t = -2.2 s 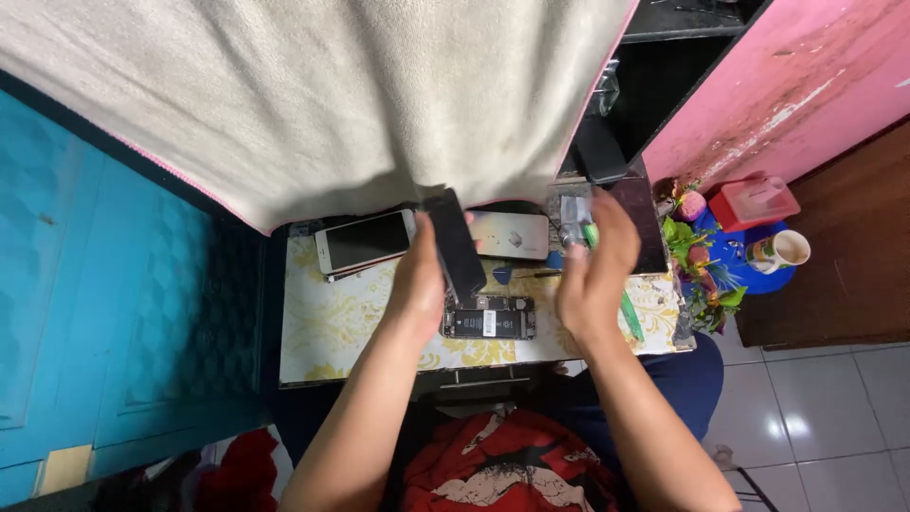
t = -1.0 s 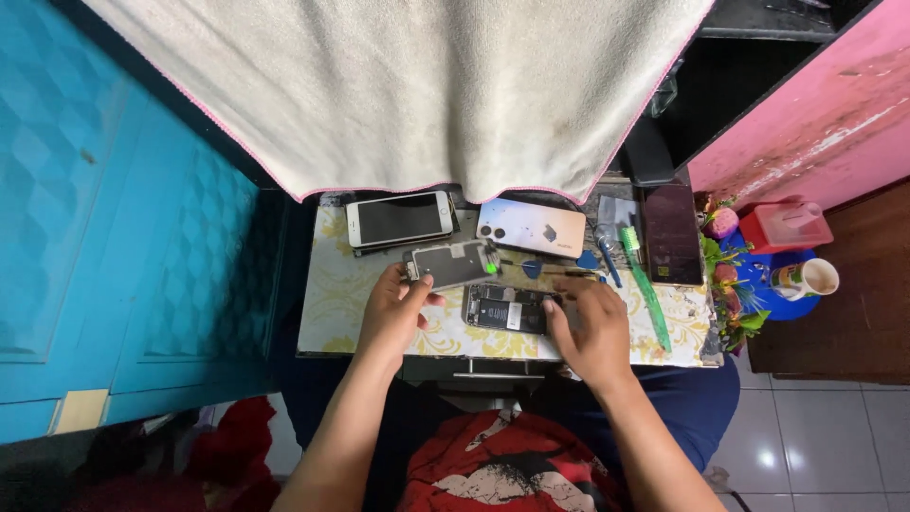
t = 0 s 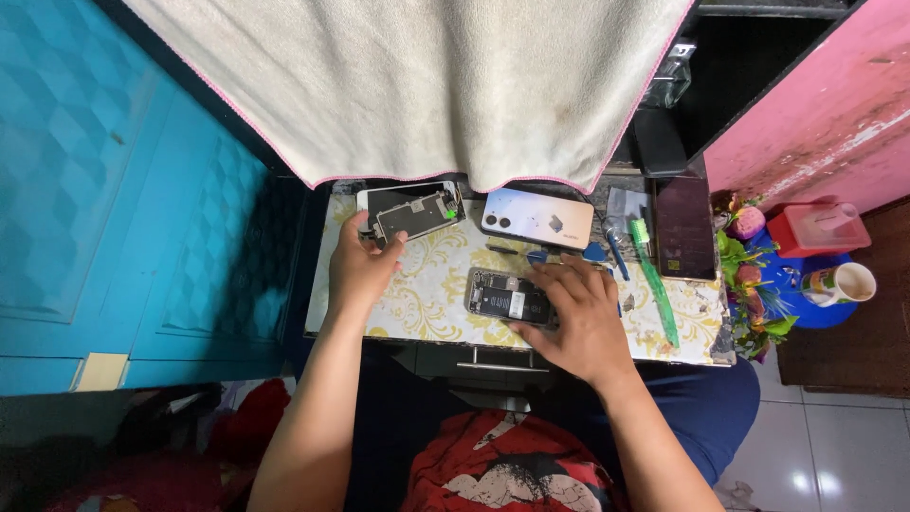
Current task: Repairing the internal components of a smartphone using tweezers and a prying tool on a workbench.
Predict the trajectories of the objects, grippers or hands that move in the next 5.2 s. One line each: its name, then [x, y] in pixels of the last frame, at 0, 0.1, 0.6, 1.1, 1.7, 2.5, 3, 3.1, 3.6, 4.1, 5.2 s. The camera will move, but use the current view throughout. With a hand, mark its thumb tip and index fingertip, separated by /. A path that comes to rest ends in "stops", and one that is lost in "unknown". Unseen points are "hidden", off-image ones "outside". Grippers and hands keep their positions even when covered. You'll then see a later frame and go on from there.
opened phone body with exposed battery: [513, 297] [515, 301] [515, 301] [518, 300] [519, 295] [471, 289] [465, 296] [464, 296] [495, 305] [501, 305] [506, 305]
blue plastic prying tool: hidden hidden hidden hidden hidden hidden [614, 289] [611, 285] [553, 266] [556, 267] [558, 278]
left hand: [403, 238]/[364, 219] [404, 245]/[360, 220] [397, 250]/[362, 223] [469, 289]/[460, 263] [483, 312]/[484, 260] [423, 250]/[459, 231] [410, 249]/[458, 246] [407, 250]/[457, 245] [455, 255]/[492, 250] [504, 278]/[505, 251] [513, 283]/[523, 242]
right hand: [516, 325]/[530, 276] [519, 327]/[530, 279] [512, 327]/[529, 283] [583, 278]/[578, 288] [532, 305]/[554, 277] [621, 286]/[613, 270] [614, 305]/[625, 300] [617, 299]/[627, 297] [547, 270]/[559, 265] [551, 270]/[566, 256] [543, 276]/[554, 274]

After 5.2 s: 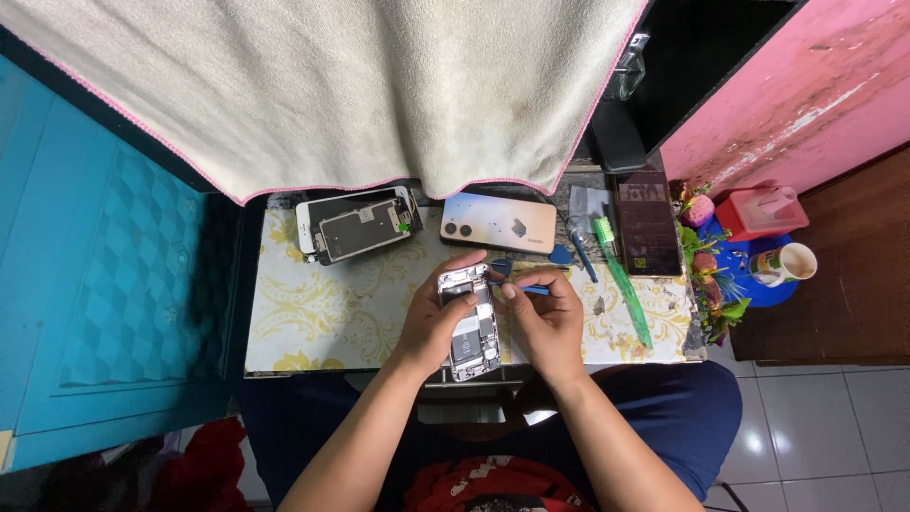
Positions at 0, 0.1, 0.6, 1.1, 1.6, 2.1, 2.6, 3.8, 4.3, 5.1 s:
opened phone body with exposed battery: [469, 321] [469, 321] [469, 319] [469, 318] [468, 318] [467, 317] [469, 316] [449, 315] stops
left hand: [476, 297]/[483, 251] [474, 297]/[482, 251] [474, 294]/[481, 251] [479, 292]/[487, 248] [474, 289]/[482, 245] [471, 289]/[480, 246] [473, 287]/[481, 243] [437, 280]/[447, 243] [432, 283]/[446, 246] [396, 285]/[458, 244]
right hand: [507, 286]/[518, 283] [505, 287]/[515, 282] [509, 289]/[516, 281] [516, 290]/[508, 279] [515, 293]/[504, 280] [514, 293]/[503, 279] [519, 286]/[507, 275] [562, 326]/[525, 327] [519, 408]/[511, 428] [471, 306]/[471, 283]

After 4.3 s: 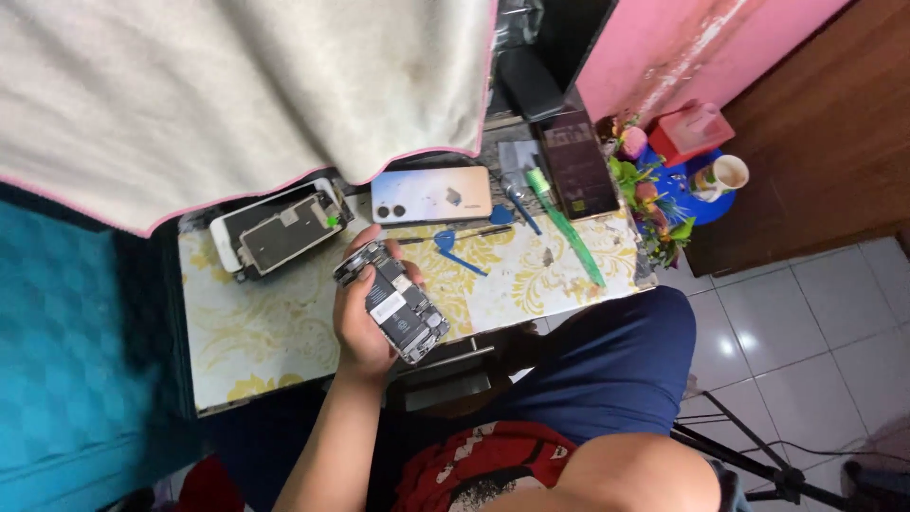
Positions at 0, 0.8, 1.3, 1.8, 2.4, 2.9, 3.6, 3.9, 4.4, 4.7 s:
blue plastic prying tool: [462, 262] hidden hidden [456, 261] [437, 250] [437, 257] [424, 274] [427, 267] [423, 274] [433, 263]
left hand: [369, 271]/[378, 229] [330, 281]/[390, 224] [342, 276]/[399, 232] [326, 270]/[386, 228] [333, 272]/[388, 229] stops
right hand: [464, 381]/[460, 402] [414, 286]/[409, 261] [410, 292]/[400, 265] [458, 276]/[469, 256] [439, 260]/[442, 264] [431, 264]/[429, 257] [412, 279]/[410, 266] [422, 270]/[417, 261] [415, 271]/[408, 263] [428, 264]/[420, 257]

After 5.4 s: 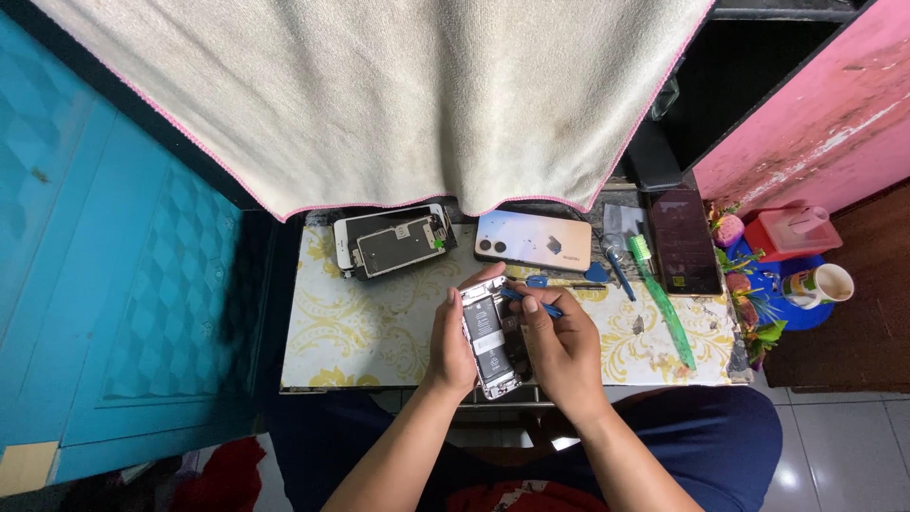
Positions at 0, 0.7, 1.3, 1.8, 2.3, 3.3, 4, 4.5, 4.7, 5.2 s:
opened phone body with exposed battery: [492, 337] [486, 334] [485, 334] [486, 340] [489, 341] [488, 338] [488, 330] [474, 329] [479, 334] [484, 340]
blue plastic prying tool: [532, 303] [571, 310] [575, 299] stops
small black-handled screwdriver: [577, 286] [577, 286] [577, 286] [577, 286] [579, 287] [586, 286] [577, 246] [576, 238] stops
small black-handled screwdriver: [512, 277] [512, 277] [512, 277] [512, 277] [512, 277] [512, 277] [512, 277] [507, 263] [549, 265] [540, 302]
left hand: [444, 289]/[494, 266] [429, 289]/[482, 263] [435, 292]/[481, 265] [439, 295]/[488, 271] [445, 300]/[492, 274] [443, 295]/[489, 268] [443, 286]/[488, 262] [413, 286]/[473, 262] [419, 290]/[479, 263] [443, 300]/[489, 269]
right hand: [532, 300]/[520, 296] [577, 319]/[574, 316] [665, 324]/[681, 311] [607, 318]/[610, 312] [592, 287]/[592, 283] [593, 299]/[590, 292] [570, 253]/[574, 247] [503, 286]/[502, 275] [546, 277]/[549, 260] [548, 313]/[542, 300]

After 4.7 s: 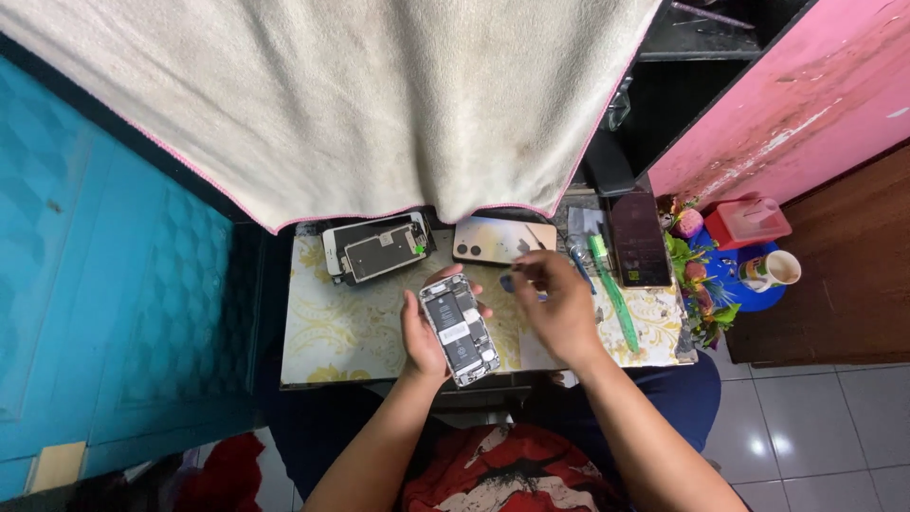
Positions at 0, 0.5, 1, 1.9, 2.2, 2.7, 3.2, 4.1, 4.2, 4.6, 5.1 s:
small black-handled screwdriver: [518, 267] [510, 300] [508, 299] [504, 303] [503, 303] [492, 283] [496, 283] [481, 285] [480, 284] hidden hidden
left hand: [404, 293]/[458, 267] [426, 301]/[467, 272] [430, 299]/[472, 272] [431, 300]/[473, 271] [430, 300]/[473, 270] [436, 305]/[469, 271] [439, 302]/[469, 270] [434, 297]/[465, 269] stops
right hand: [515, 278]/[517, 263] [517, 310]/[512, 299] [513, 305]/[512, 296] [503, 309]/[507, 300] [503, 307]/[505, 300] [500, 281]/[505, 281] [494, 285]/[505, 290] [483, 280]/[504, 303] [478, 285]/[498, 308] [475, 290]/[487, 298] [470, 286]/[493, 305]

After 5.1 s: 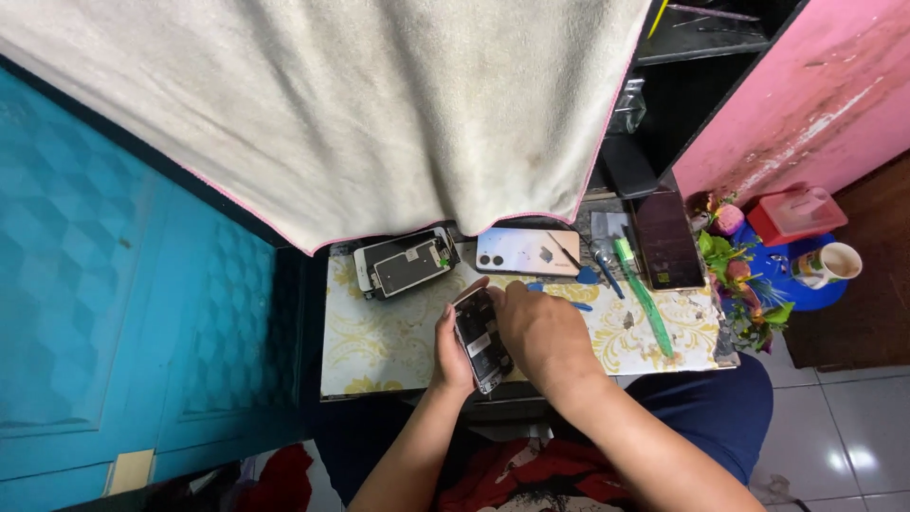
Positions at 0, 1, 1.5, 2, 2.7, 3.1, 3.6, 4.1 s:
opened phone body with exposed battery: [482, 340] [485, 341] [481, 339] [464, 339] [476, 329] stops
small black-handled screwdriver: hidden [495, 291] hidden hidden [491, 272] [505, 248] [498, 257] [493, 260]
left hand: [450, 305]/[486, 277] [455, 303]/[487, 283] [455, 303]/[486, 281] [430, 306]/[460, 275] [436, 293]/[457, 272] [427, 292]/[463, 269] stops
right hand: [489, 296]/[514, 314] [491, 296]/[506, 299] [497, 294]/[513, 309] [482, 298]/[483, 290] [466, 276]/[467, 275] [490, 263]/[512, 225] [490, 264]/[508, 237] [487, 268]/[504, 247]

